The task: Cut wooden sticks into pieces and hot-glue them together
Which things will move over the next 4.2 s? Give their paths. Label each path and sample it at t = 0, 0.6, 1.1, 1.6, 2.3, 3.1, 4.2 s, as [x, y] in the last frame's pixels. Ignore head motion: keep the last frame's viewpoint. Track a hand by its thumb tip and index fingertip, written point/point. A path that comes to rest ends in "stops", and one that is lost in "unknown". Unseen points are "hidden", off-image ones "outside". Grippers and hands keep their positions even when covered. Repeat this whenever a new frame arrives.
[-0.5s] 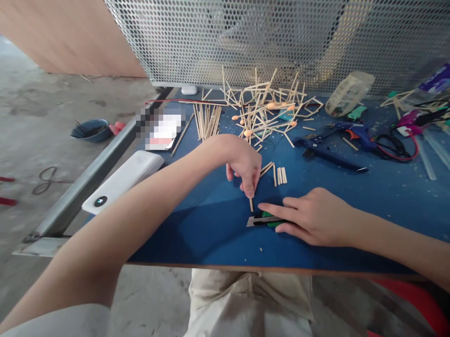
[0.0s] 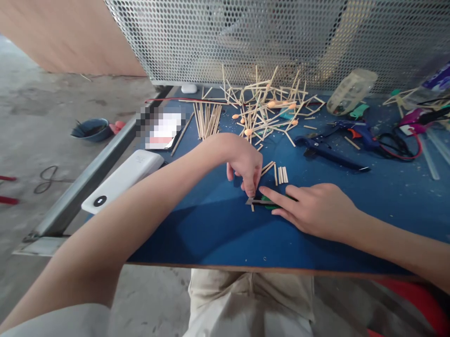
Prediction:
green and black utility knife: [269, 203] [271, 202] [272, 204] [276, 198] [272, 202] [276, 201] [273, 229]
right hand: [278, 212]/[263, 190] [279, 212]/[264, 191] [282, 213]/[266, 194] [284, 206]/[269, 186] [280, 212]/[266, 191] [285, 209]/[268, 188] [283, 232]/[263, 211]

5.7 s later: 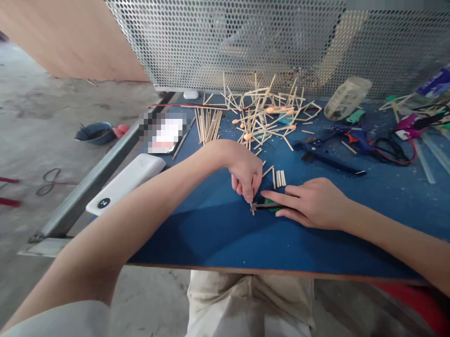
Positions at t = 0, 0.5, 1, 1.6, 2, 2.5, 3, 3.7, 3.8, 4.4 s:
green and black utility knife: [272, 205] [273, 213] [270, 204] [272, 209] [270, 205] [273, 229] [270, 204] [277, 210] [278, 201] [271, 204]
right hand: [280, 212]/[265, 192] [282, 222]/[265, 203] [277, 213]/[262, 193] [279, 218]/[262, 198] [277, 214]/[262, 194] [282, 235]/[262, 215] [278, 214]/[264, 195] [285, 217]/[267, 199] [285, 210]/[269, 191] [279, 212]/[265, 192]

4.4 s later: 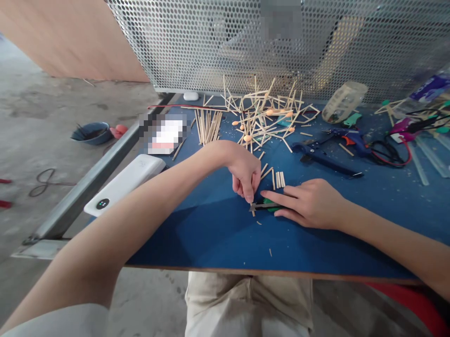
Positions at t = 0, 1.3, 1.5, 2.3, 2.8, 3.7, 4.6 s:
green and black utility knife: [271, 205] [271, 205] [273, 208] [273, 205] [278, 226] [276, 208] [274, 206]
right hand: [279, 213]/[265, 194] [279, 214]/[265, 194] [281, 217]/[265, 197] [282, 214]/[266, 194] [287, 230]/[267, 212] [285, 217]/[267, 199] [283, 214]/[268, 196]

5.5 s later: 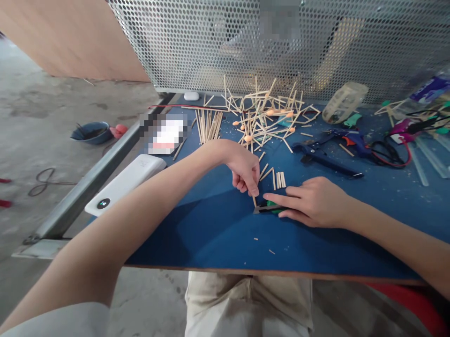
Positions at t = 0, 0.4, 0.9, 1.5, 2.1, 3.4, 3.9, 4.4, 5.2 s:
green and black utility knife: [275, 208] [273, 201] [276, 202] [274, 202] [277, 208] [284, 209] [284, 210] [285, 211] [307, 194]
short wooden stick: [255, 200] [255, 201] [255, 202] [255, 200] [255, 200] [235, 203] [235, 203] [235, 203] [260, 207]
left hand: [259, 197]/[249, 197] [259, 198]/[251, 197] [259, 198]/[252, 198] [263, 198]/[250, 197] [263, 198]/[251, 197] [192, 123]/[165, 116] unknown
right hand: [283, 215]/[265, 196] [282, 209]/[267, 191] [284, 214]/[267, 194] [282, 210]/[267, 191] [284, 217]/[267, 198] [290, 219]/[270, 200] [291, 219]/[270, 200] [292, 219]/[272, 201] [294, 196]/[295, 192]

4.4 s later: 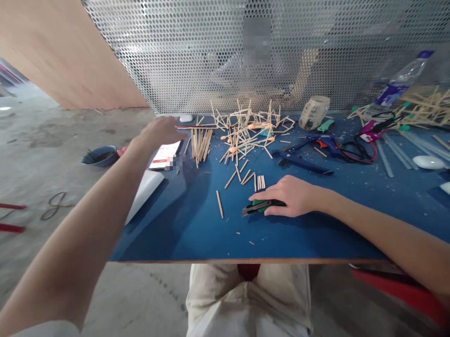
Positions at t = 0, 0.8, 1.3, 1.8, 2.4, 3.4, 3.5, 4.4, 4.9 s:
green and black utility knife: [262, 207] [277, 191] [266, 198] [265, 202] [266, 199] [267, 206] [267, 206] [266, 207] [264, 201]
short wooden stick: [219, 204] [239, 205] [245, 200] stops
left hand: [190, 137]/[178, 135] [230, 209]/[237, 211] [245, 205]/[245, 206] stops
right hand: [267, 213]/[251, 200] [266, 193]/[268, 190] [260, 208]/[269, 195] [260, 210]/[276, 201] [261, 208]/[274, 197] [263, 214]/[277, 204] [263, 215]/[277, 204] [262, 214]/[278, 205] [260, 211]/[272, 199]

